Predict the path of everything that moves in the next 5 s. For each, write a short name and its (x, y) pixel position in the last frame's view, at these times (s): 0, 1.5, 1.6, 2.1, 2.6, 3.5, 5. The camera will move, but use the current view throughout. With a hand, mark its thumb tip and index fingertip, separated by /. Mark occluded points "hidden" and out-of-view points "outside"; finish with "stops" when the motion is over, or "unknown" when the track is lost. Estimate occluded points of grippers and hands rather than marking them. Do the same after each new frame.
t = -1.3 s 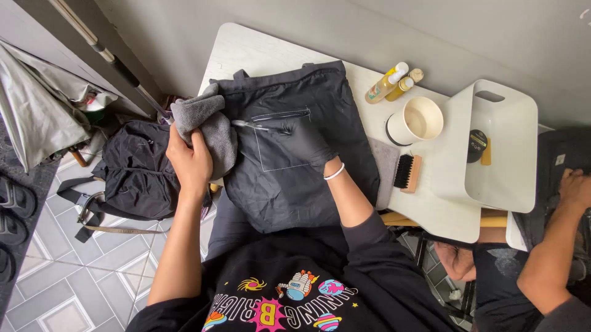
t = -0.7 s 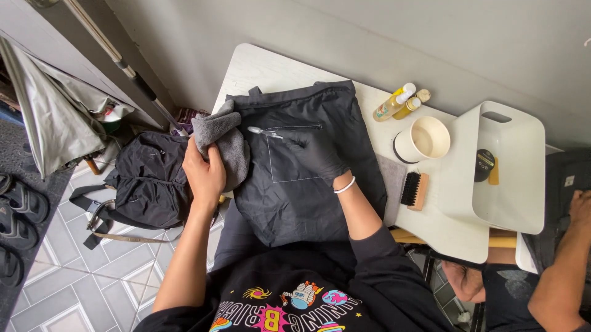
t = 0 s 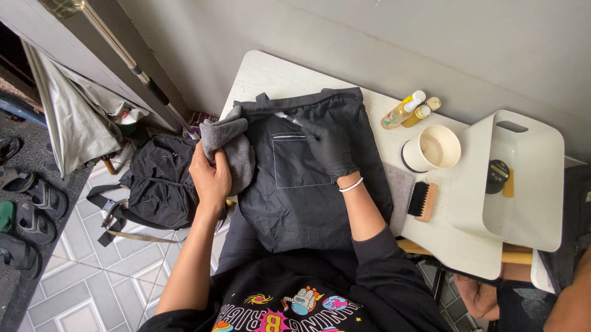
gray cleaning cloth: (230, 148) (230, 146) (230, 145) (231, 146) (231, 145) (232, 145) (232, 132)
toothbrush: (295, 123) (335, 118) (322, 129) (328, 121) (340, 117) (325, 132) (357, 118)
left hand: (216, 150)/(211, 136) (217, 151)/(213, 139) (217, 150)/(214, 138) (219, 150)/(214, 138) (219, 150)/(213, 137) (224, 148)/(219, 140) (233, 153)/(222, 140)
right hand: (302, 131)/(297, 123) (339, 125)/(336, 112) (327, 134)/(326, 119) (333, 130)/(330, 120) (345, 126)/(345, 113) (328, 140)/(326, 131) (359, 131)/(360, 122)

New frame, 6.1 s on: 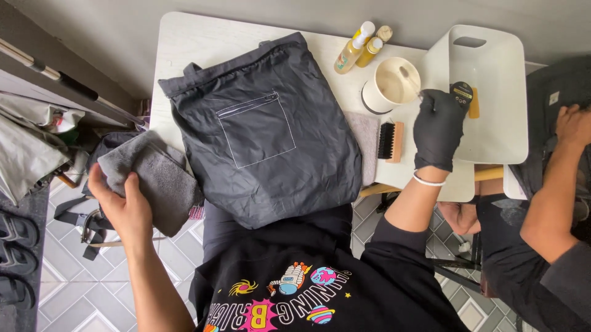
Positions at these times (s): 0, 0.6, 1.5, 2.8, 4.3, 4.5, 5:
toothbrush: (414, 86) (234, 146) (216, 158) (208, 120) (200, 124) (206, 121) (205, 117)
left hand: (133, 176)/(96, 167) (162, 163)/(108, 153) (151, 171)/(111, 152) (152, 170)/(113, 151) stops
right hand: (430, 97)/(423, 93) (249, 150)/(240, 146) (230, 157)/(227, 163) (226, 122)/(220, 122) (214, 121)/(205, 126) (221, 118)/(220, 121) (219, 112)/(217, 112)

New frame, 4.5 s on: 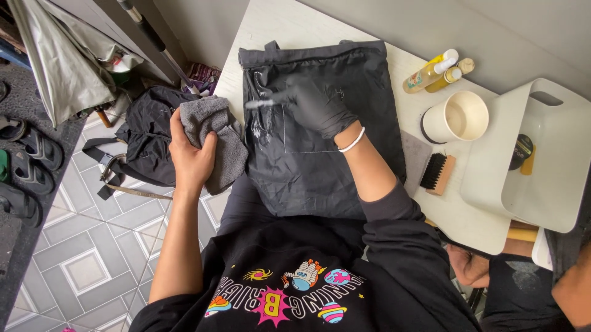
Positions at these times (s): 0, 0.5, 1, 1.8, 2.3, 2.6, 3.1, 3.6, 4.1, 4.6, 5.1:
toothbrush: (269, 101) (270, 97) (278, 79) (281, 112) (276, 150) (283, 129) (298, 140) (303, 145) (305, 114) (297, 93) (290, 91)
right hand: (284, 103)/(281, 105) (286, 96)/(283, 96) (291, 83)/(284, 83) (291, 116)/(289, 117) (286, 149)/(281, 149) (297, 131)/(296, 135) (309, 139)/(311, 144) (319, 141)/(314, 141) (316, 113)/(312, 111) (308, 95)/(304, 89) (304, 95)/(298, 89)

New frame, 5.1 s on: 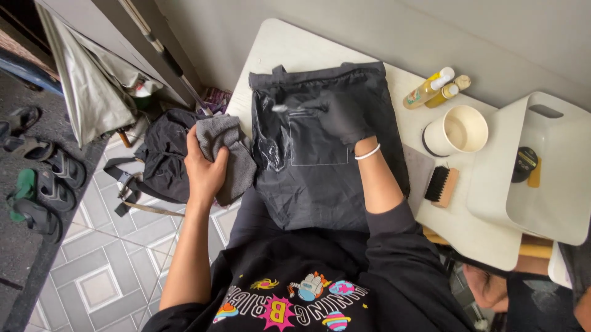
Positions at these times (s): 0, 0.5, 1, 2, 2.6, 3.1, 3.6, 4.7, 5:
gray cleaning cloth: (225, 154) (227, 156) (228, 156) (282, 108) (237, 123) (274, 118) (242, 168) (226, 174) (272, 111)
left hand: (222, 147)/(198, 122) (226, 152)/(201, 126) (225, 151)/(202, 125) (285, 121)/(285, 97) (232, 135)/(231, 117) (269, 131)/(280, 116) (247, 180)/(248, 168) (227, 187)/(230, 175) (267, 131)/(272, 102)

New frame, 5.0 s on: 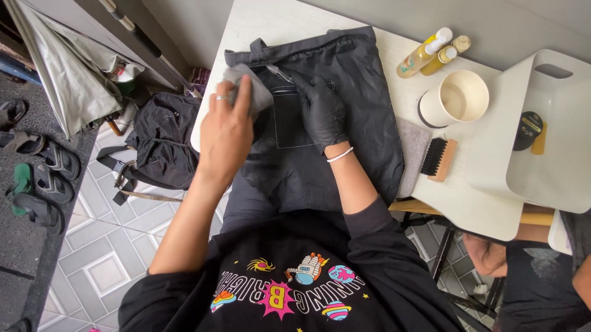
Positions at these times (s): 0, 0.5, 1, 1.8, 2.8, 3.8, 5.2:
gray cleaning cloth: (247, 89) (228, 149) (230, 108) (241, 95) (239, 96) (240, 96) (277, 78)
toothbrush: (285, 77) (281, 79) (277, 89) (284, 76) (264, 66) (299, 60) (335, 47)
left hand: (244, 111)/(246, 78) (228, 169)/(232, 154) (224, 130)/(216, 95) (235, 105)/(231, 84) (234, 107)/(236, 87) (237, 107)/(236, 87) (287, 87)/(290, 64)
right hand: (302, 89)/(292, 76) (297, 92)/(291, 82) (290, 98)/(284, 90) (298, 85)/(291, 77) (283, 69)/(272, 65) (312, 64)/(305, 58) (344, 65)/(342, 53)

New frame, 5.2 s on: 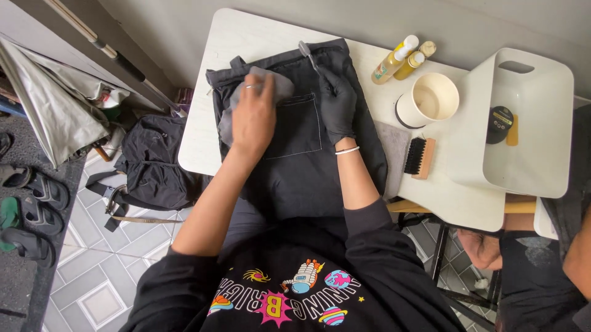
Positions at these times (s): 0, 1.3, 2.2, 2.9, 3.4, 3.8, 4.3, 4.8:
gray cleaning cloth: (259, 92) (254, 85) (230, 107) stops
toothbrush: (311, 60) (303, 67) (315, 56) (441, 100) (445, 101) (448, 97) (346, 83) (299, 81)
left hand: (269, 100)/(270, 79) (251, 100)/(244, 71) (230, 124)/(220, 98) stops
right hand: (322, 75)/(319, 65) (314, 80)/(313, 70) (329, 76)/(324, 60) (452, 109)/(452, 104) (456, 115)/(453, 114) (457, 106)/(456, 103) (354, 100)/(354, 96) (305, 96)/(306, 90)

